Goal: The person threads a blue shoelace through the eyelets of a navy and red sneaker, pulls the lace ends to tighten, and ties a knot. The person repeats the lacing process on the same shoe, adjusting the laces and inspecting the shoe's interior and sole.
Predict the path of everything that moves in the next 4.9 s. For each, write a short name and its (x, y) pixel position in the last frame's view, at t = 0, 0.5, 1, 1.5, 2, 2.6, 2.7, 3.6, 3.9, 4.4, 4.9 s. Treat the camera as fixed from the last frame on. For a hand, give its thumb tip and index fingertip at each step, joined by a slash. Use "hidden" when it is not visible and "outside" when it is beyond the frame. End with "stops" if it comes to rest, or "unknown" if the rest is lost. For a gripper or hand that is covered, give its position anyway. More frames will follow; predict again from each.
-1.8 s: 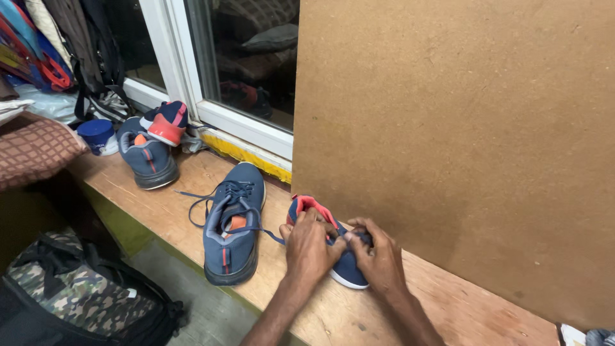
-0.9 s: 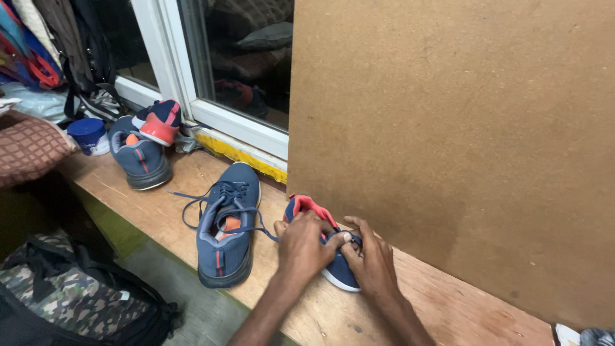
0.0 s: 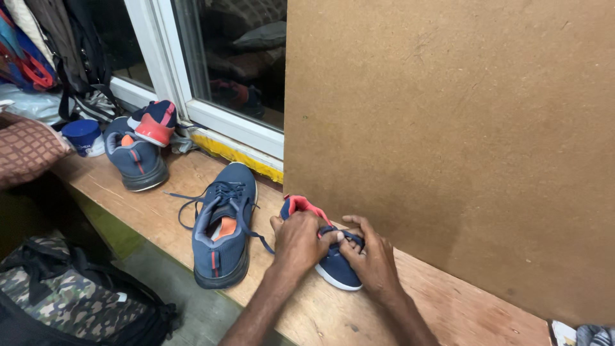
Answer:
blue shoelace: (340, 235) (338, 233) (340, 234) (338, 233) (343, 233) (332, 232) (332, 234) (339, 236) (327, 245) (323, 247) (323, 252)
left hand: (336, 233)/(324, 231) (316, 212)/(323, 220) (338, 223)/(323, 228) (317, 205)/(322, 219) (349, 236)/(326, 235) (328, 241)/(327, 237) (323, 243)/(323, 240) (333, 233)/(326, 235) (316, 224)/(319, 226) (317, 234)/(329, 227) (316, 245)/(326, 237)
right hand: (343, 243)/(346, 217) (344, 240)/(349, 215) (344, 239)/(349, 216) (344, 239)/(349, 217) (347, 241)/(348, 221) (343, 240)/(347, 216) (341, 240)/(348, 216) (341, 242)/(348, 215) (346, 240)/(353, 215) (345, 257)/(337, 246) (343, 249)/(337, 248)

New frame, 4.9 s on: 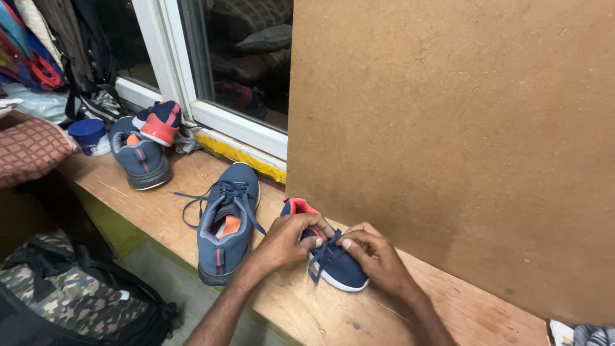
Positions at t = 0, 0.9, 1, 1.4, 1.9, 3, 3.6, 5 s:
blue shoelace: (325, 250) (327, 250) (324, 249) (327, 249) (322, 251) (333, 246) (326, 249) (336, 243)
left hand: (319, 242)/(328, 235) (316, 244)/(323, 234) (316, 242)/(323, 234) (316, 243)/(323, 235) (313, 244)/(321, 235) (311, 244)/(317, 238) stops
right hand: (345, 246)/(339, 245) (345, 246)/(346, 255) (337, 255)/(348, 263) (350, 229)/(345, 242) (339, 248)/(337, 254) (355, 234)/(349, 241) (343, 251)/(343, 251) (373, 233)/(366, 221)

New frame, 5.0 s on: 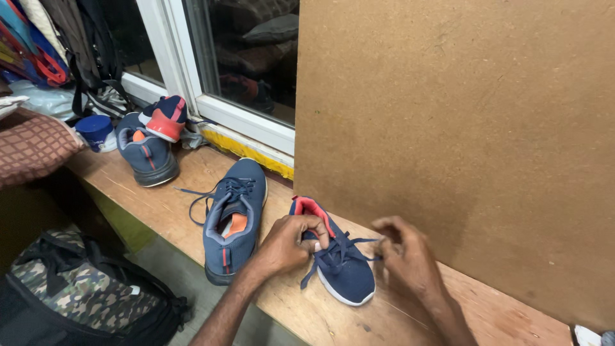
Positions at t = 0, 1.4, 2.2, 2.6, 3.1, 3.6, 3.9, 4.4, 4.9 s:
right hand: (382, 238)/(375, 224) (356, 252)/(352, 241) (360, 251)/(362, 250) (361, 249)/(362, 247) (359, 247)/(360, 245) stops

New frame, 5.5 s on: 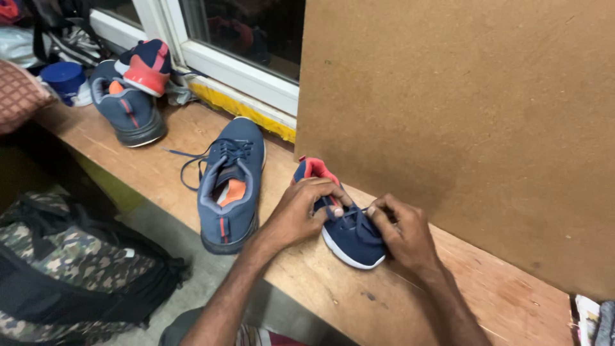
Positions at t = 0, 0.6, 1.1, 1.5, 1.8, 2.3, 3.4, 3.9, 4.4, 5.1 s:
blue shoelace: (356, 215) (378, 220) (356, 208) (360, 207) (361, 205) (355, 216) (363, 212) (363, 212) (365, 209) (360, 209)
left hand: (331, 211)/(345, 202) (331, 218)/(341, 207) (338, 221)/(343, 211) (341, 224)/(341, 216) (341, 224)/(342, 215) (341, 227)/(344, 218) (341, 223)/(342, 213) (343, 218)/(345, 208) (346, 216)/(343, 204) (342, 215)/(342, 203)
right hand: (375, 211)/(375, 211) (407, 199)/(416, 177) (352, 236)/(354, 228) (356, 232)/(358, 223) (351, 237)/(355, 228) (354, 244)/(357, 226) (361, 250)/(377, 249) (374, 271)/(381, 261) (346, 249)/(357, 250) (339, 233)/(350, 231)

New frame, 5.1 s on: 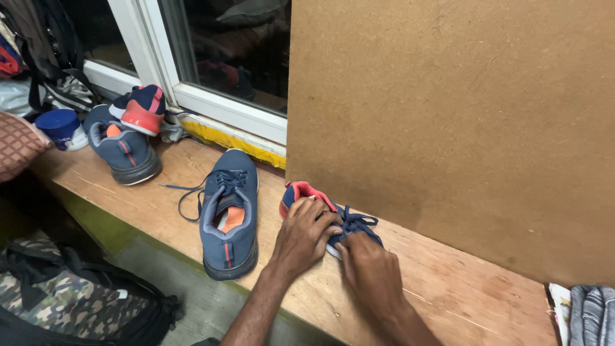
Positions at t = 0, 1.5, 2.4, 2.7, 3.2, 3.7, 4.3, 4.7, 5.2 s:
navy and red sneaker: (332, 225) (330, 227) (331, 230) (330, 230) (330, 232) (328, 224) (321, 219) (334, 222) (311, 206)
blue shoelace: (355, 222) (378, 262) (426, 245) (495, 222) (382, 273) stops
left hand: (339, 230)/(337, 218) (336, 232)/(338, 208) (335, 234)/(340, 215) (334, 233)/(338, 215) (333, 236)/(335, 217) (320, 216)/(312, 205) (307, 228)/(309, 218) (316, 229)/(318, 224) (275, 218)/(279, 231)
right hand: (337, 246)/(347, 244) (354, 227)/(358, 225) (531, 213)/(532, 212) (571, 214)/(577, 209) (360, 225)/(362, 221) (368, 239)/(382, 214) (342, 261)/(356, 217) (326, 255)/(341, 199) (293, 223)/(300, 171)

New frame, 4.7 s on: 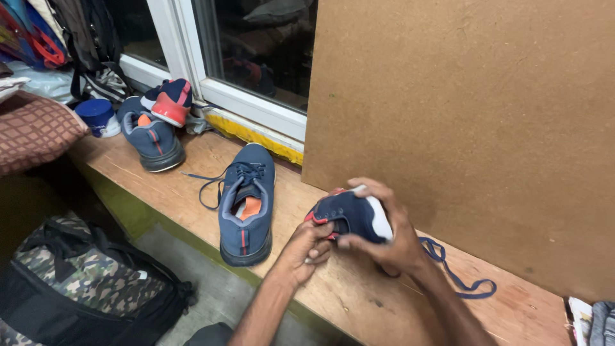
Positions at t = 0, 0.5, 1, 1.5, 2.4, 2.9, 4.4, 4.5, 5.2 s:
navy and red sneaker: (350, 218) (329, 201) (329, 202) (340, 193) (337, 197) (341, 197) (333, 253) stops
left hand: (332, 225)/(334, 220) (293, 210)/(296, 223) (288, 212)/(296, 216) (291, 235)/(285, 211) (319, 223)/(297, 189) (323, 210)/(321, 202) (340, 225)/(316, 191) (334, 232)/(316, 191) (311, 239)/(305, 210)
right hand: (341, 248)/(359, 195) (311, 215)/(320, 166) (334, 243)/(334, 161) (344, 215)/(353, 173) (343, 215)/(346, 176) (348, 220)/(353, 176) (338, 232)/(338, 214) (339, 230)/(338, 215) (339, 236)/(331, 212)

